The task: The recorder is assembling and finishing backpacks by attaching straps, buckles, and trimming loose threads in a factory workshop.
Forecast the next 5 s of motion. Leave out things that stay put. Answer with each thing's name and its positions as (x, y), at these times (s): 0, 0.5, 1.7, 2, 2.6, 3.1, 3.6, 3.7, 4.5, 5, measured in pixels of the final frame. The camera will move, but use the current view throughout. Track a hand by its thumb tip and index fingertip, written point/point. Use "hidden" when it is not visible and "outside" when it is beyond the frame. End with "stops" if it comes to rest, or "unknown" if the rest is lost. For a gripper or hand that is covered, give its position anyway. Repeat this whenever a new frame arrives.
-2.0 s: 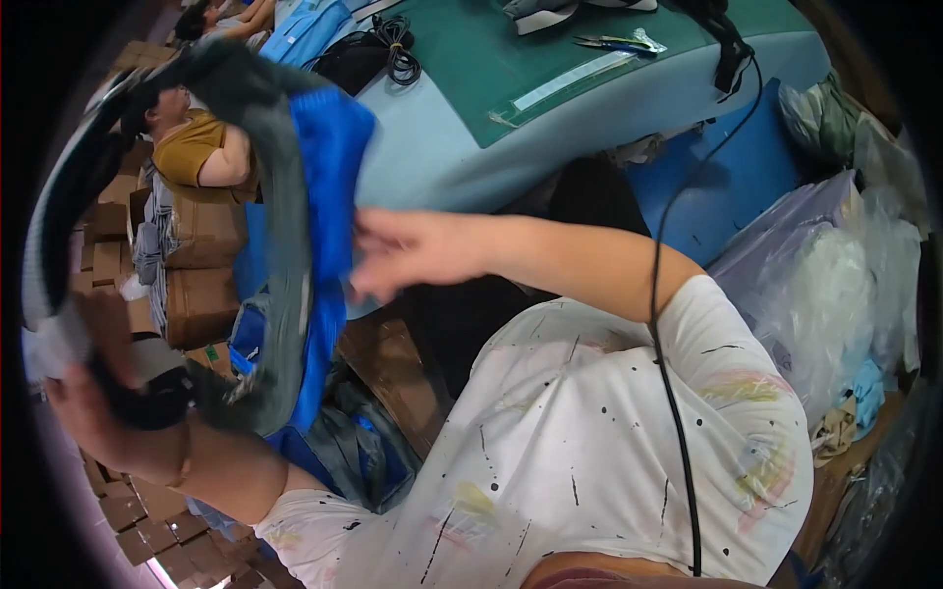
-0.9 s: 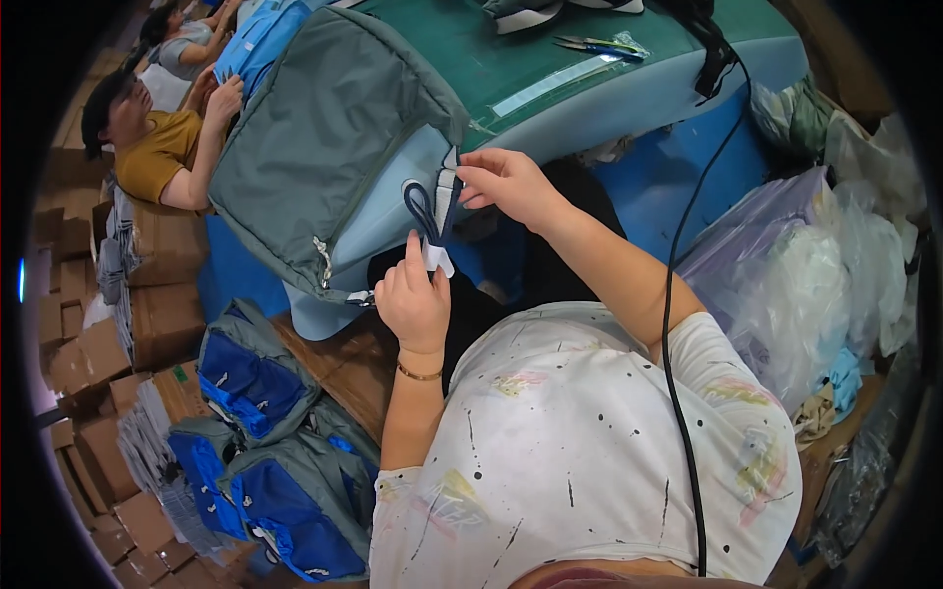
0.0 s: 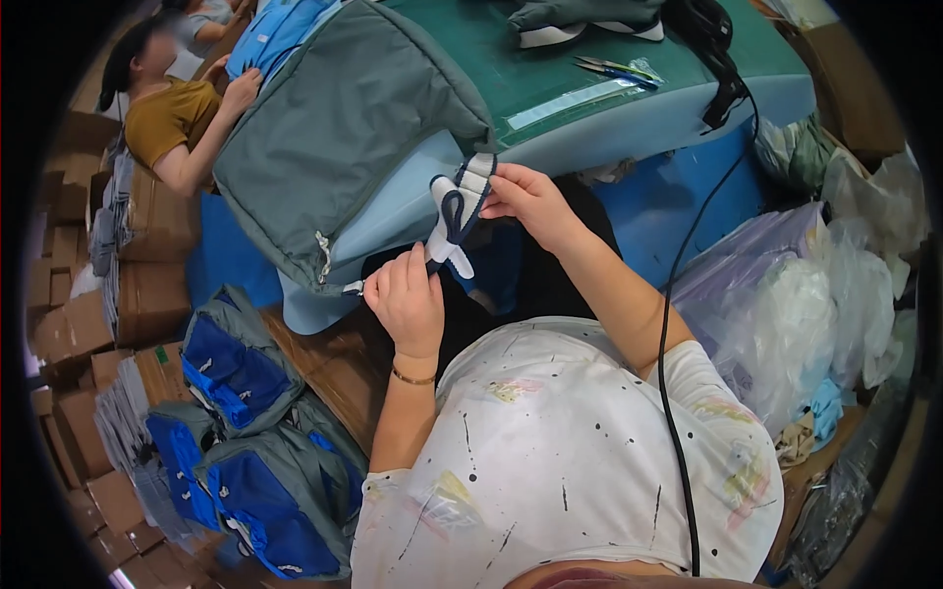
gray and blue shoulder bag: (346, 140) (338, 134) (355, 146) (378, 163) (403, 192) (383, 227) (383, 224) (385, 224) (389, 223) (222, 218)
left hand: (432, 274)/(420, 246) (427, 266)/(433, 236) (397, 248)/(362, 213) (398, 248)/(364, 226) (394, 267)/(372, 253) (349, 287)/(338, 287) (353, 286)/(342, 285) (353, 285)/(343, 285) (358, 275)/(353, 263) (217, 313)/(221, 288)
right hand: (492, 179)/(472, 176) (489, 219)/(453, 211) (456, 174)/(448, 139) (480, 236)/(476, 200) (486, 322)/(486, 255) (522, 248)/(512, 226) (508, 166)/(505, 160) (513, 161)/(508, 158) (540, 130)/(526, 135) (533, 154)/(526, 158)

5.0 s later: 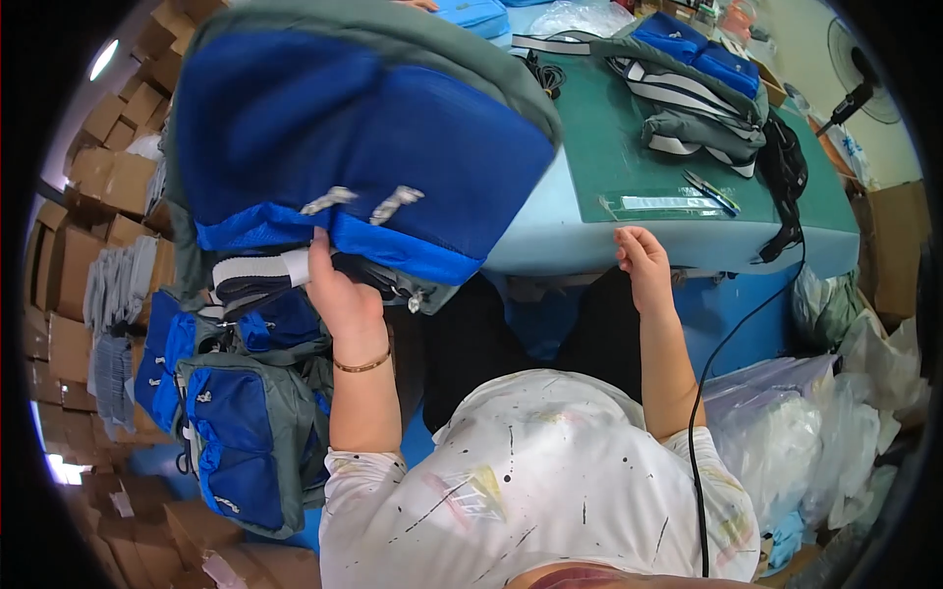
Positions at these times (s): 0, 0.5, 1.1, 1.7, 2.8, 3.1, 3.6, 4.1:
gray and blue shoulder bag: (361, 155) (434, 233) (431, 240) (436, 261) (196, 275) (138, 368) (155, 379) (152, 365)
left hand: (312, 230)/(323, 213) (389, 274)/(409, 262) (397, 290)/(413, 277) (413, 312)/(422, 296) (194, 311)/(197, 293) (144, 375)/(148, 360) (153, 381)/(154, 366) (263, 261)/(276, 228)
right hand: (625, 231)/(617, 232) (571, 294)/(569, 293) (580, 264)/(577, 258) (535, 214)/(536, 210) (580, 266)/(573, 264) (566, 286)/(561, 285) (572, 273)/(567, 270) (621, 202)/(618, 190)

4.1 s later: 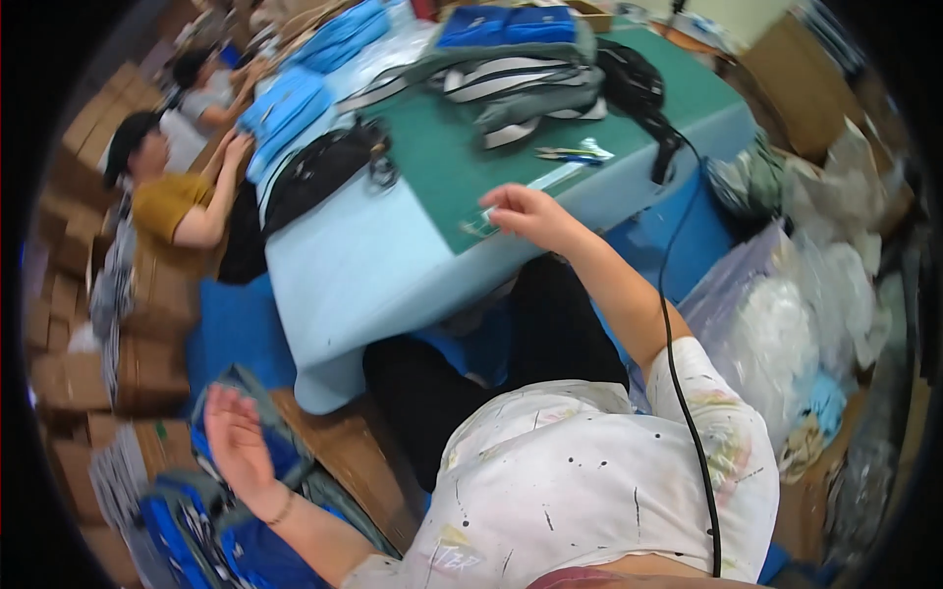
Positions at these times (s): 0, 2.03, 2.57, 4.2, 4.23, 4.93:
gray and blue shoulder bag: (505, 32) outside (297, 188) (366, 236) stops
left hand: (217, 421)/(215, 388) (300, 125)/(267, 94) (192, 432)/(170, 394) (409, 387)/(374, 372) (405, 387)/(369, 374) (529, 367)/(523, 325)

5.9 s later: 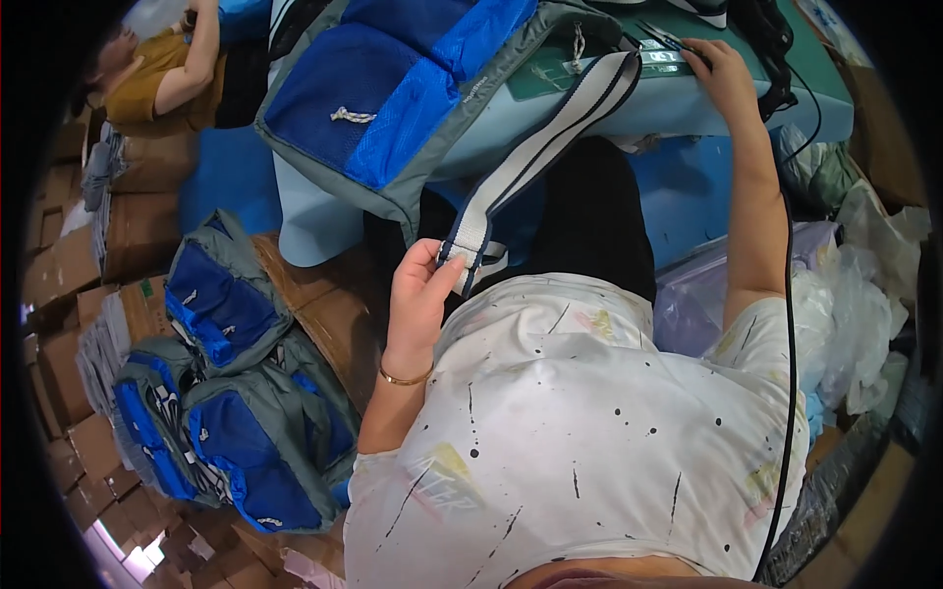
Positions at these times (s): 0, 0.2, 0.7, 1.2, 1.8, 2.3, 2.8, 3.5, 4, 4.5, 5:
thread snips: (675, 44) (711, 44) (539, 233) (529, 240) (545, 245) (557, 224) (524, 215) (549, 208) (539, 197) (543, 248) (541, 251)
left hand: (461, 258)/(462, 249) (470, 249)/(462, 249) (497, 245)/(485, 247) (498, 255)/(484, 257) (500, 258)/(486, 258) (479, 255)/(477, 242) (477, 267)/(470, 249) (500, 254)/(490, 234) (501, 254)/(489, 240) (493, 246)/(485, 233) (491, 249)/(486, 237)
right hand: (689, 52)/(687, 39) (718, 64)/(716, 60) (533, 273)/(536, 223) (536, 270)/(540, 232) (544, 271)/(545, 236) (551, 259)/(550, 223) (515, 243)/(520, 227) (527, 244)/(544, 221) (529, 231)/(539, 207) (543, 273)/(540, 242) (546, 271)/(542, 245)

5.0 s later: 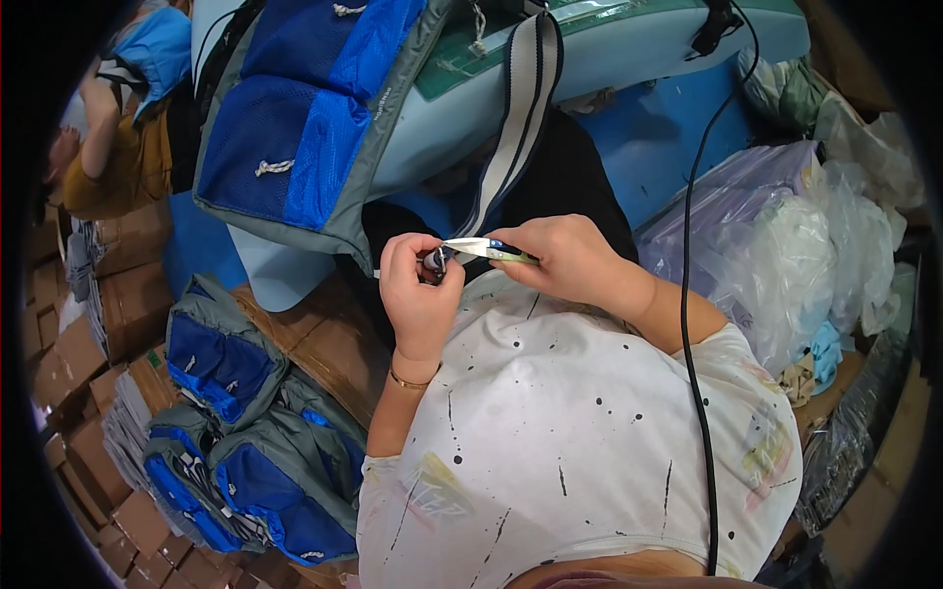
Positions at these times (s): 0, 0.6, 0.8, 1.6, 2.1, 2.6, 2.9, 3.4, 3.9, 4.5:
thread snips: (491, 249) (493, 251) (496, 247) (533, 144) outside outside stops
left hand: (445, 256)/(435, 247) (445, 257)/(434, 246) (444, 255)/(434, 245) (444, 250)/(431, 243) (449, 263)/(443, 240) (426, 259)/(417, 211) (440, 258)/(435, 219) (508, 269)/(498, 242) (521, 276)/(511, 242) (494, 249)/(516, 246)
right hand: (504, 267)/(495, 240) (504, 268)/(497, 243) (507, 263)/(498, 239) (539, 169)/(542, 136) (589, 1)/outside (509, 209)/(502, 197) (500, 238)/(470, 215) (530, 182)/(525, 134) (537, 157)/(534, 147) (545, 177)/(548, 168)

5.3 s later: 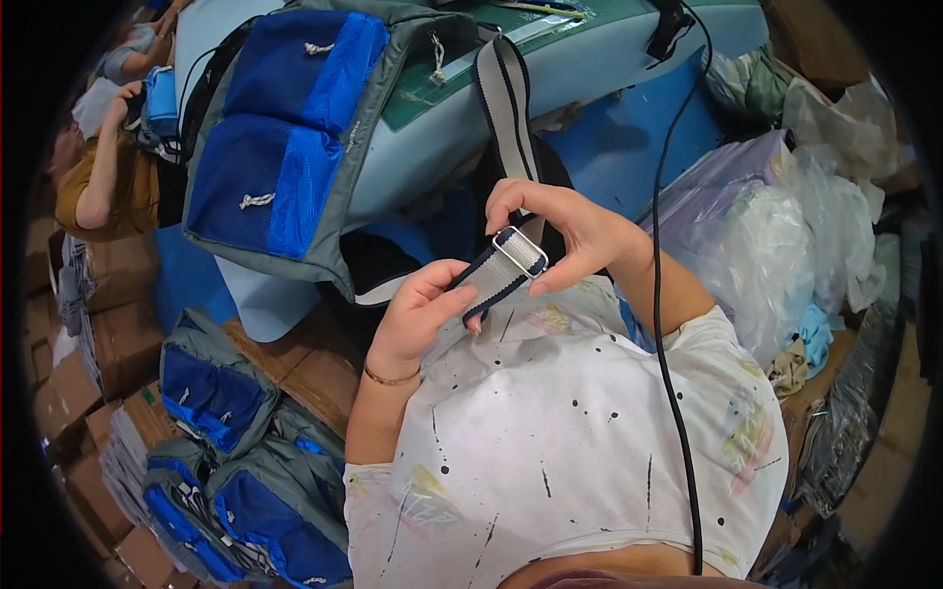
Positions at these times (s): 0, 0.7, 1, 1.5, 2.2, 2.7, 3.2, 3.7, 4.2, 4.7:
left hand: (467, 288)/(482, 280) (470, 290)/(474, 285) (474, 291)/(478, 286) (439, 284)/(443, 268) (488, 293)/(462, 233) (461, 241)/(426, 205) (494, 257)/(467, 214) (448, 253)/(413, 216) (403, 265)/(378, 227) (401, 281)/(395, 241)
right hand: (531, 300)/(499, 234) (509, 308)/(488, 251) (500, 318)/(475, 265) (486, 283)/(456, 250) (507, 292)/(505, 254) (691, 119)/(687, 75) (492, 252)/(471, 213) (576, 143)/(598, 130) (532, 313)/(511, 301) (439, 220)/(414, 197)

